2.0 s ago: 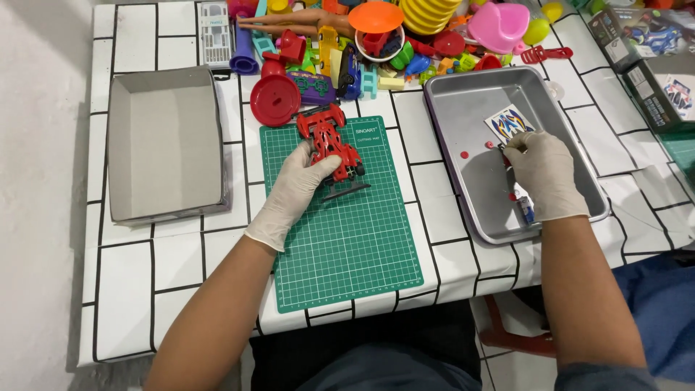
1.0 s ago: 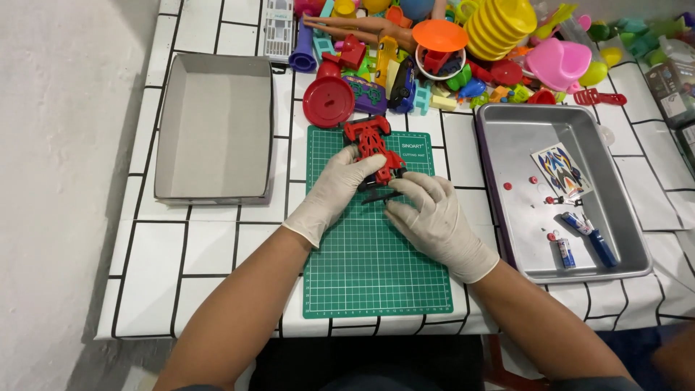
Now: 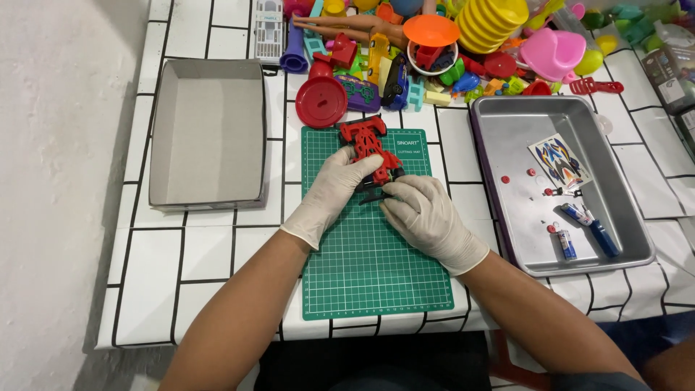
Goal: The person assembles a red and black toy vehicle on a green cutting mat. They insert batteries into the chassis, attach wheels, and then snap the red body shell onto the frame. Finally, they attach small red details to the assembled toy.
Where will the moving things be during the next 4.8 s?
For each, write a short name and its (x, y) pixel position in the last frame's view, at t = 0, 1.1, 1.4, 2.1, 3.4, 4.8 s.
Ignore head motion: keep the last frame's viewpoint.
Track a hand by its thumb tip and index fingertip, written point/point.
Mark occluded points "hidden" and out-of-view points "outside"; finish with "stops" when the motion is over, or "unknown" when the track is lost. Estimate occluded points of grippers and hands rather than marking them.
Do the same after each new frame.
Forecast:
left hand: (389, 158)/(377, 149) (394, 163)/(382, 167) (394, 163)/(382, 168) (395, 161)/(382, 165) (397, 162)/(390, 163) (397, 161)/(388, 162)
right hand: (380, 198)/(388, 196) (391, 190)/(390, 183) (395, 190)/(393, 177) (387, 193)/(392, 174) (388, 194)/(397, 185) (400, 194)/(398, 179)

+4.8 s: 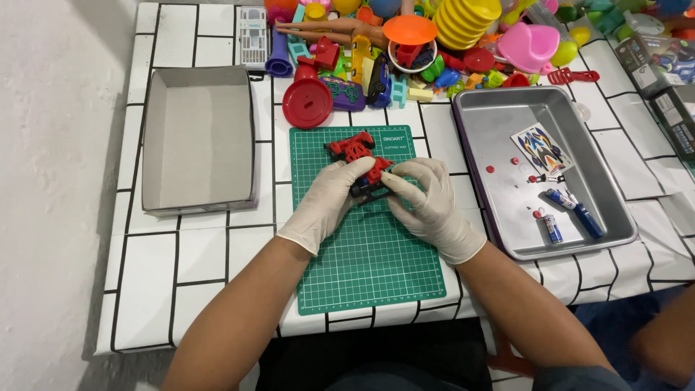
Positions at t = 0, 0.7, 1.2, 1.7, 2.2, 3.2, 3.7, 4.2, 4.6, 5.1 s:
red and black toy car: (359, 164) (361, 162) (361, 159) (379, 156) (376, 166) (381, 174) (385, 182) stops
small red roller: (490, 168) (490, 168) (490, 168) (490, 168) (490, 168) (452, 156) (425, 147) stops
left hand: (382, 156)/(374, 158) (381, 159)/(373, 159) (384, 158)/(375, 156) (399, 184)/(382, 150) (389, 169)/(383, 154) (393, 175)/(386, 158) (399, 182)/(392, 165) (402, 182)/(399, 164) (403, 183)/(400, 169) (398, 182)/(395, 172)
right hand: (388, 188)/(384, 174) (392, 190)/(379, 174) (377, 203)/(371, 188) (398, 178)/(405, 151) (393, 183)/(401, 155) (490, 172)/(493, 168) (416, 154)/(421, 134) (422, 156)/(428, 139) (418, 157)/(424, 139) (418, 155)/(422, 137)

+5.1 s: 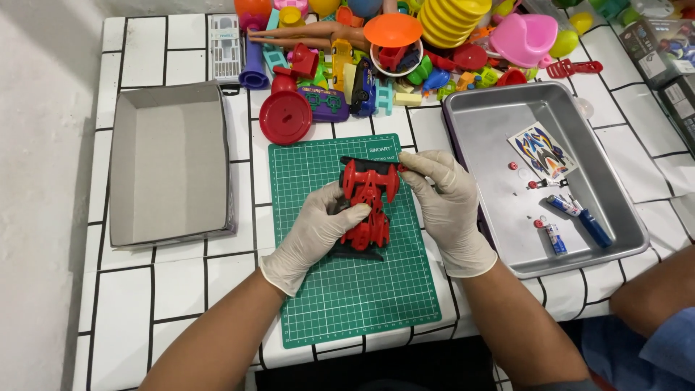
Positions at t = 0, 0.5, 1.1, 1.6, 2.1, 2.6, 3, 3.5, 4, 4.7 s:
small red roller: (403, 167) (391, 159) (397, 168) (399, 166) (397, 167) (395, 163) stops
right hand: (397, 174)/(401, 155) (398, 175)/(409, 166) (396, 173)/(400, 157) (396, 172)/(402, 158) (398, 171)/(402, 156) (397, 173)/(404, 156) (399, 171)/(406, 162) (432, 179)/(436, 158) (540, 221)/(530, 221) (520, 214)/(524, 214)

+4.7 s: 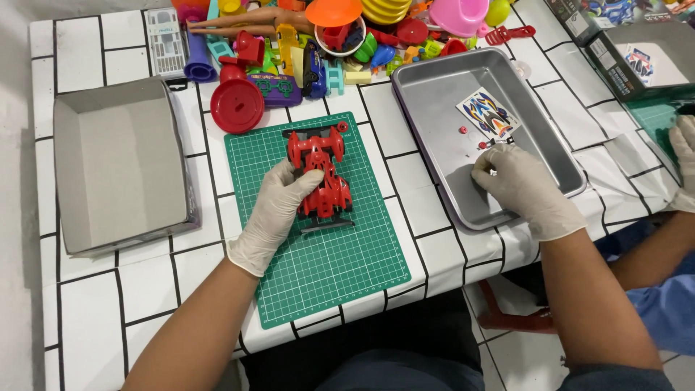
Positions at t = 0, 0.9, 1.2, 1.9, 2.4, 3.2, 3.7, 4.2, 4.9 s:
red and black toy car: (320, 176) (320, 175) (320, 176) (320, 176) (319, 176) (320, 176) (319, 177) (324, 183) (336, 203)
small red roller: (342, 127) (342, 127) (342, 127) (342, 127) (342, 127) (342, 127) (342, 127) (343, 130) (347, 147)
left hand: (335, 171)/(328, 161) (333, 170)/(326, 159) (332, 171)/(327, 158) (331, 171)/(326, 159) (334, 171)/(327, 160) (331, 172)/(327, 160) (332, 172)/(327, 161) (337, 181)/(331, 160) (358, 198)/(348, 168)
right hand: (477, 174)/(481, 174) (466, 168)/(470, 168) (462, 169)/(469, 170) (467, 166)/(471, 170) (463, 167)/(466, 172) (474, 177)/(469, 170) (466, 175)/(465, 168) (465, 167)/(465, 162) (369, 149)/(372, 146)

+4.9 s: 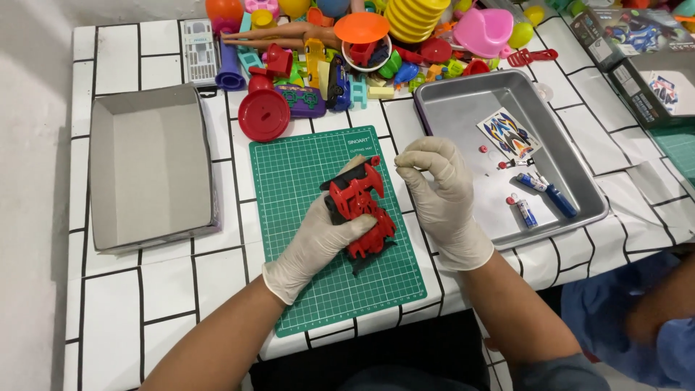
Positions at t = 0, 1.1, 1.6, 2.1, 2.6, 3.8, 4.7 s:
small red roller: (375, 161) (380, 165) stops
left hand: (383, 211)/(374, 182) (388, 220)/(388, 197) (387, 222)/(384, 185) (389, 232)/(378, 174) (387, 232)/(376, 171) (381, 230)/(373, 169) (382, 228)/(373, 162)
right hand: (395, 164)/(398, 161) (383, 165)/(385, 162) (384, 163)/(386, 162) (384, 164)/(389, 163) (386, 164)/(391, 164) (391, 170)/(392, 175) (399, 169)/(391, 170)

